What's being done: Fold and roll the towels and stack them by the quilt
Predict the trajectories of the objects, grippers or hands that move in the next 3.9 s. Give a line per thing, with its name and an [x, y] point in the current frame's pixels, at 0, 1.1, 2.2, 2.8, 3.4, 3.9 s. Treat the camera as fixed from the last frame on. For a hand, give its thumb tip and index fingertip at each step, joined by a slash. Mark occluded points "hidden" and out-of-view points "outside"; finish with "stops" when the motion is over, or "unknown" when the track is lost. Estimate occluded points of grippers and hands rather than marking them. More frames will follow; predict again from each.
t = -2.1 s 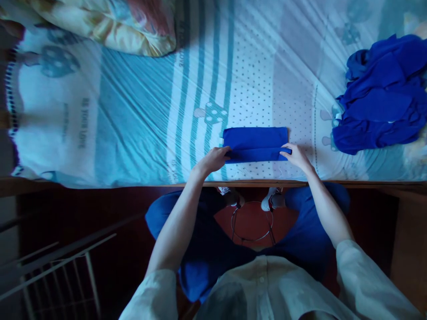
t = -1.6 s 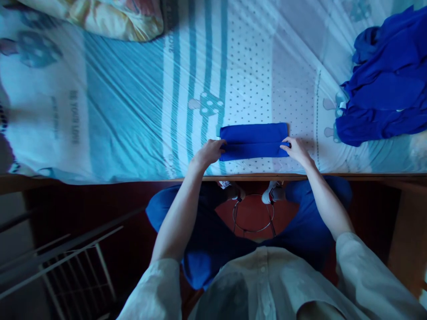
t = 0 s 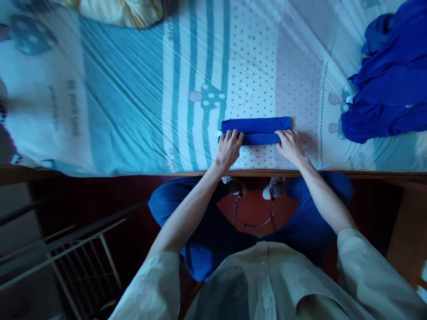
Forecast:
blue towel: [256, 132] [259, 145] [255, 143] [83, 28] hidden outside
left hand: [237, 147]/[243, 135] [230, 144]/[232, 137] [236, 149]/[231, 144] [158, 56]/[140, 22] [114, 41]/[88, 24] [115, 49]/[94, 35]
right hand: [277, 142]/[271, 132] [283, 141]/[284, 137] [279, 143]/[275, 130] [170, 75]/[190, 71] outside outside

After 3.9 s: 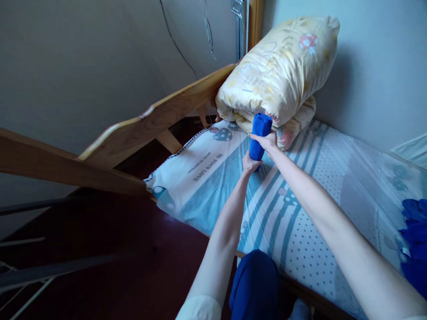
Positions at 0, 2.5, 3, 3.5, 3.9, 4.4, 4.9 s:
blue towel: [260, 136] [260, 147] stops
left hand: [262, 161]/[255, 153] outside unknown

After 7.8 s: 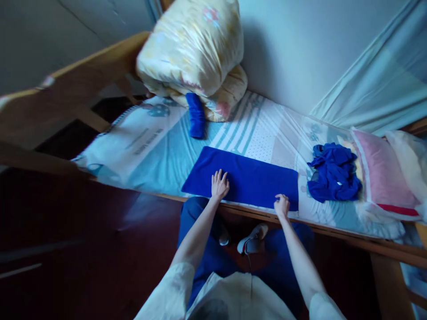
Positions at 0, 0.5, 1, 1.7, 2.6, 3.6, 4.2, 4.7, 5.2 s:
left hand: [226, 180]/[226, 171] [228, 184]/[226, 174] [229, 185]/[227, 174] [227, 185]/[226, 175] [273, 196]/[276, 187] [259, 190]/[262, 181] [243, 175]/[243, 167] [245, 185]/[247, 175] [245, 184]/[247, 174]
right hand: [278, 201]/[274, 197] [233, 184]/[233, 176] [264, 188]/[266, 180] [288, 192]/[290, 184] [288, 192]/[290, 185] [287, 194]/[290, 185] [288, 193]/[290, 185] [289, 192]/[291, 185] [281, 185]/[285, 179]

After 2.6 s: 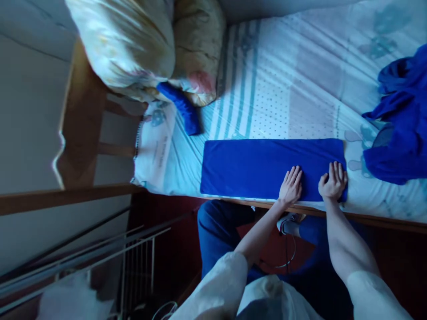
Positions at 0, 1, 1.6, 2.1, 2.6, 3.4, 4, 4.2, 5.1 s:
blue towel: [272, 169] [272, 169] [272, 169] [272, 169] [272, 169] [272, 169] [272, 169] [272, 169] [243, 166]
left hand: [299, 185]/[302, 171] [277, 178]/[280, 166] [251, 165]/[250, 153] [259, 175]/[259, 162] [258, 175]/[258, 161] [259, 175]/[259, 162] [259, 175]/[259, 161] [259, 174]/[259, 161] [270, 215]/[272, 207]
right hand: [325, 175]/[329, 162] [324, 177]/[329, 163] [325, 176]/[329, 163] [326, 175]/[329, 162] [309, 167]/[317, 156] [323, 150]/[331, 138] [308, 138]/[309, 131] [267, 139]/[271, 136] [261, 142]/[266, 138]

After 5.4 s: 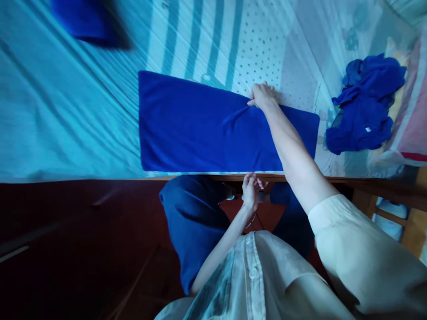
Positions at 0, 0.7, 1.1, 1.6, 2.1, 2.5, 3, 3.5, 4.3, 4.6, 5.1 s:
blue towel: [228, 128] [236, 130] [260, 151] [301, 181] [336, 192] [310, 211] [300, 214] [299, 209] [347, 115] [279, 119] [260, 131]
left hand: [257, 171]/[254, 173] [250, 175]/[250, 179] [234, 211]/[232, 202] unknown
right hand: [245, 100]/[253, 98] [253, 103]/[255, 105] [331, 135]/[330, 135] outside outside outside outside/[417, 245] [422, 288]/[396, 244] outside [321, 165]/[319, 161] [292, 170]/[287, 165]

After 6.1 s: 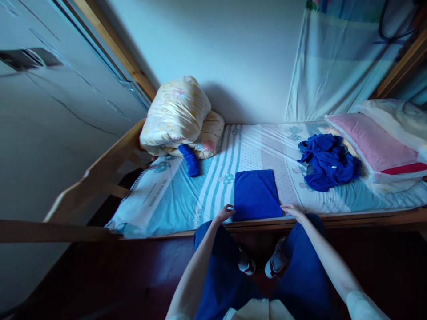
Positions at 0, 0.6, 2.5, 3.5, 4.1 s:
left hand: [237, 210]/[234, 208] [237, 181]/[236, 182] [236, 172]/[233, 172] [247, 177]/[242, 173] [253, 204]/[250, 194]
right hand: [280, 207]/[278, 207] [270, 182]/[268, 181] [267, 170]/[268, 172] [257, 173]/[259, 167] [257, 197]/[257, 187]

